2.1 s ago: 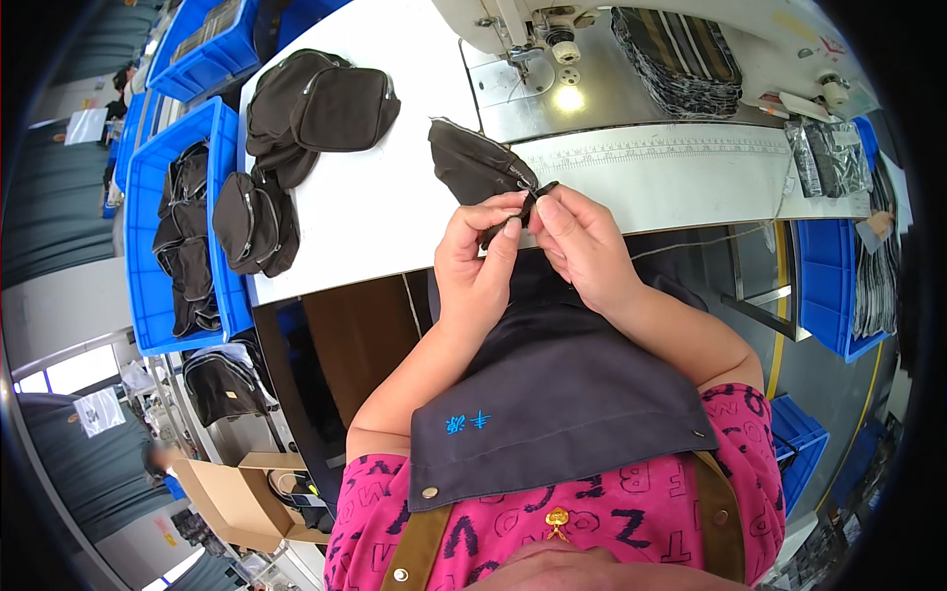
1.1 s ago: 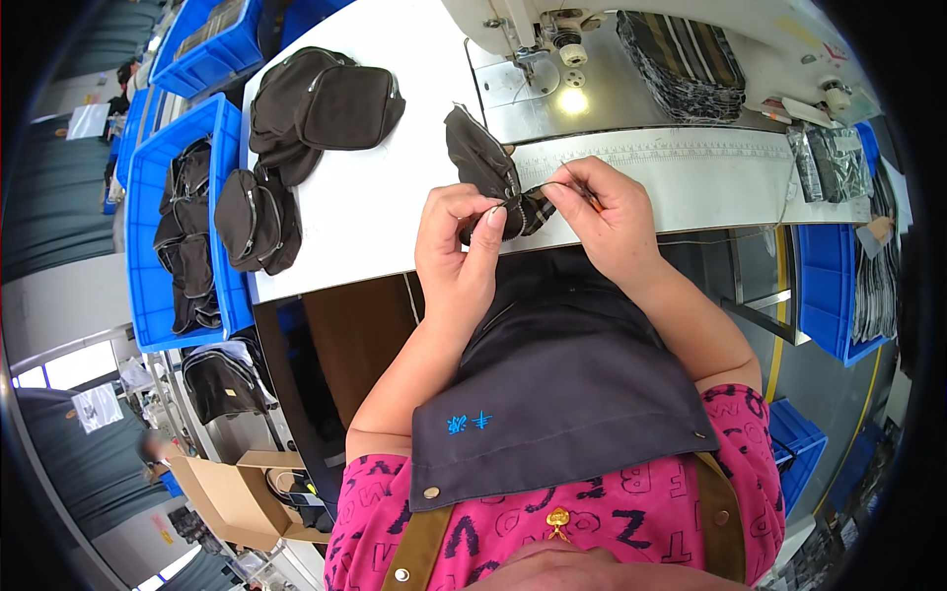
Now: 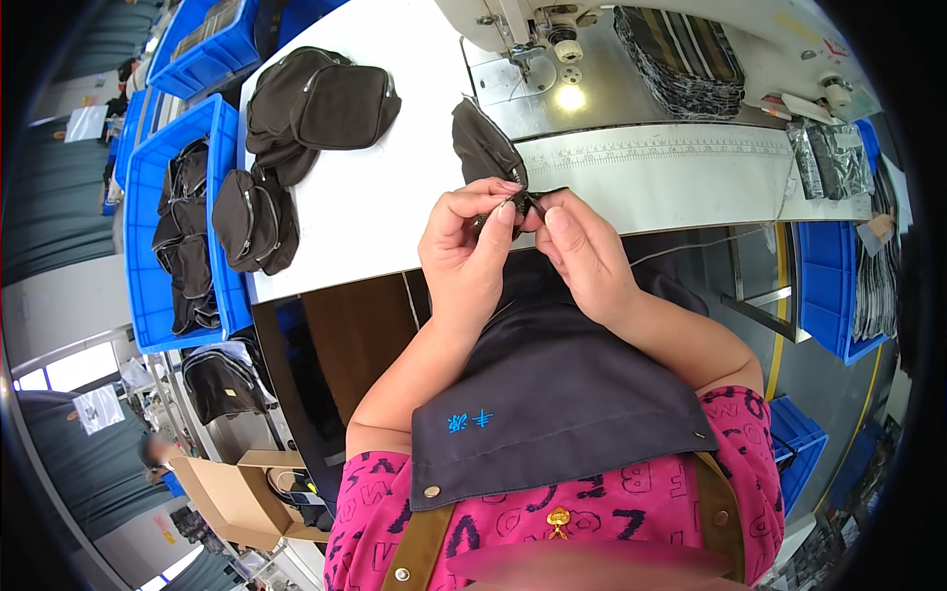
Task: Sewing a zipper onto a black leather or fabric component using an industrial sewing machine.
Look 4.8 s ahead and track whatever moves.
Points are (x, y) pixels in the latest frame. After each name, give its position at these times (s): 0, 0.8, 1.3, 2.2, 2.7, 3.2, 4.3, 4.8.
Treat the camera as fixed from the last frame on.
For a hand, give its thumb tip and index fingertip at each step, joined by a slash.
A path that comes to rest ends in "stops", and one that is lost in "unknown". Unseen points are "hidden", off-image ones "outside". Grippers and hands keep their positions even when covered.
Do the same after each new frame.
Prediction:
black zippered pouch piece with plaid lining: (497, 170) (511, 170) (512, 175) (522, 169) (534, 172) (550, 169) (542, 186) (542, 188)
orange-handled thread snips: hidden hidden (588, 197) hidden hidden hidden (551, 201) (577, 197)
left hand: (506, 213)/(502, 205) (520, 220)/(514, 212) (488, 212)/(480, 206) (500, 211)/(491, 205) (512, 216)/(503, 211) (533, 223)/(522, 218) (468, 204)/(469, 197) (477, 212)/(481, 206)
right hand: (553, 209)/(531, 230) (561, 211)/(546, 220) (547, 197)/(561, 192) (561, 202)/(543, 211) (569, 206)/(555, 208) (576, 207)/(577, 197) (560, 208)/(538, 220) (574, 191)/(546, 206)

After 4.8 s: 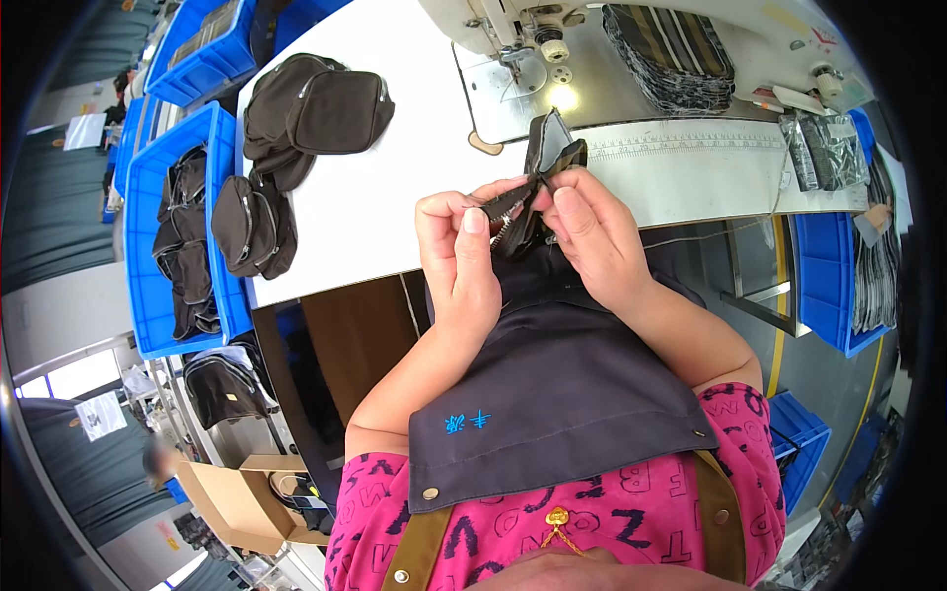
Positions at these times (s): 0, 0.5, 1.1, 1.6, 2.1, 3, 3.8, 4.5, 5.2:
black zippered pouch piece with plaid lining: (533, 186) (535, 191) (532, 181) (528, 188) (538, 198) (514, 200) (514, 201) (518, 205) (447, 173)
orange-handled thread snips: (569, 195) (594, 192) (571, 189) (551, 187) (576, 181) (624, 172) (549, 180) (623, 150) (675, 132)
left hand: (469, 212)/(472, 206) (462, 210)/(465, 205) (447, 207)/(451, 198) (458, 213)/(464, 204) (470, 219)/(475, 206) (411, 214)/(415, 202) unknown
right hand: (564, 189)/(538, 205) (547, 189)/(563, 172) (560, 225)/(536, 223) (566, 181)/(540, 209) (560, 190)/(549, 203) (568, 181)/(586, 148) (556, 172)/(535, 202) (552, 177)/(571, 155) (551, 141)/(556, 106)

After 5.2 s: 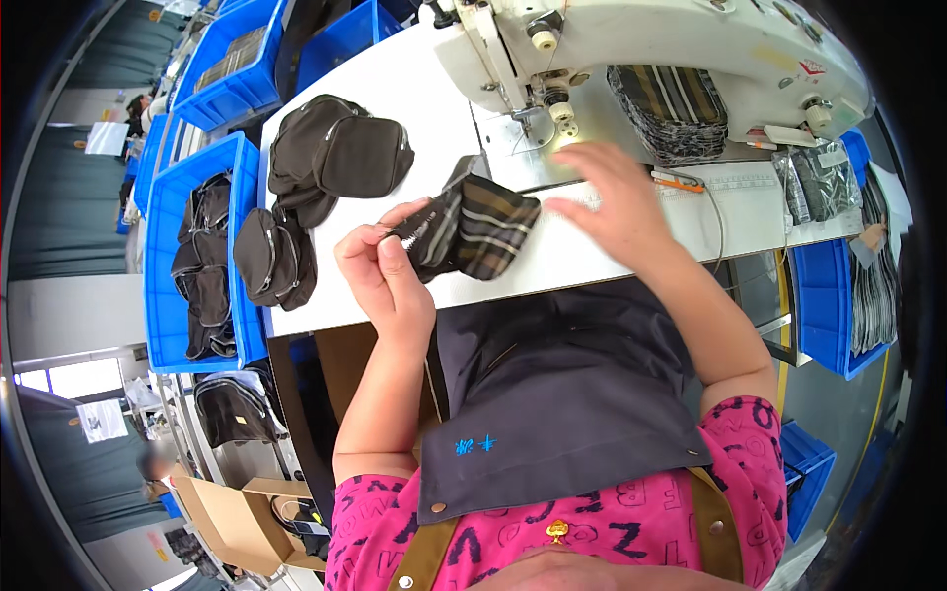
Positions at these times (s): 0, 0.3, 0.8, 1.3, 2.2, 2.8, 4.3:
black zippered pouch piece with plaid lining: (468, 225) (454, 230) (485, 213) (490, 192) (492, 205) (495, 201) (496, 167)
left hand: (386, 237)/(381, 227) (388, 219)/(380, 220) (448, 206)/(443, 203) (489, 225)/(483, 219) (513, 164)/(498, 144) (509, 151)/(504, 140) (508, 192)/(528, 166)
right hand: (561, 195)/(567, 162) (482, 208)/(485, 219) (501, 203)/(504, 214) (543, 235)/(541, 245) (569, 215)/(544, 199) (569, 209)/(551, 195) (574, 193)/(547, 177)

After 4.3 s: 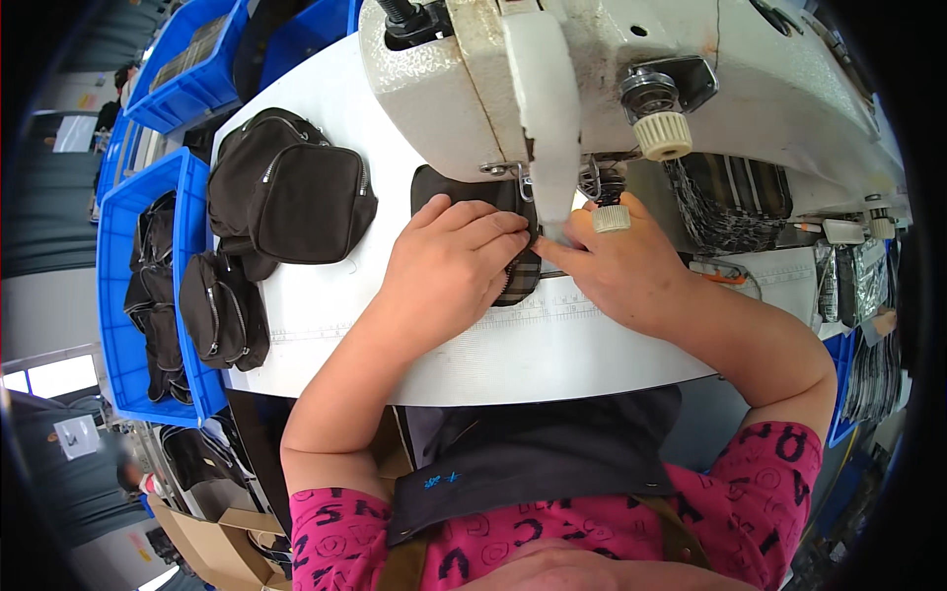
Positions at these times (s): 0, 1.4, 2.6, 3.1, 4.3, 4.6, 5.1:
orange-handled thread snips: (710, 273) (686, 263) (573, 213) (580, 216) (577, 208) stops
left hand: (493, 267)/(523, 235) (509, 241)/(523, 217) (500, 242)/(517, 226) (502, 258)/(531, 228) (502, 243)/(521, 222) (500, 243)/(521, 222) (499, 230)/(508, 211)
right hand: (578, 267)/(546, 243) (692, 290)/(678, 249) (584, 222)/(576, 198) (587, 224)/(584, 204) (584, 212)/(572, 187) (584, 208)/(574, 182) (586, 212)/(577, 192)

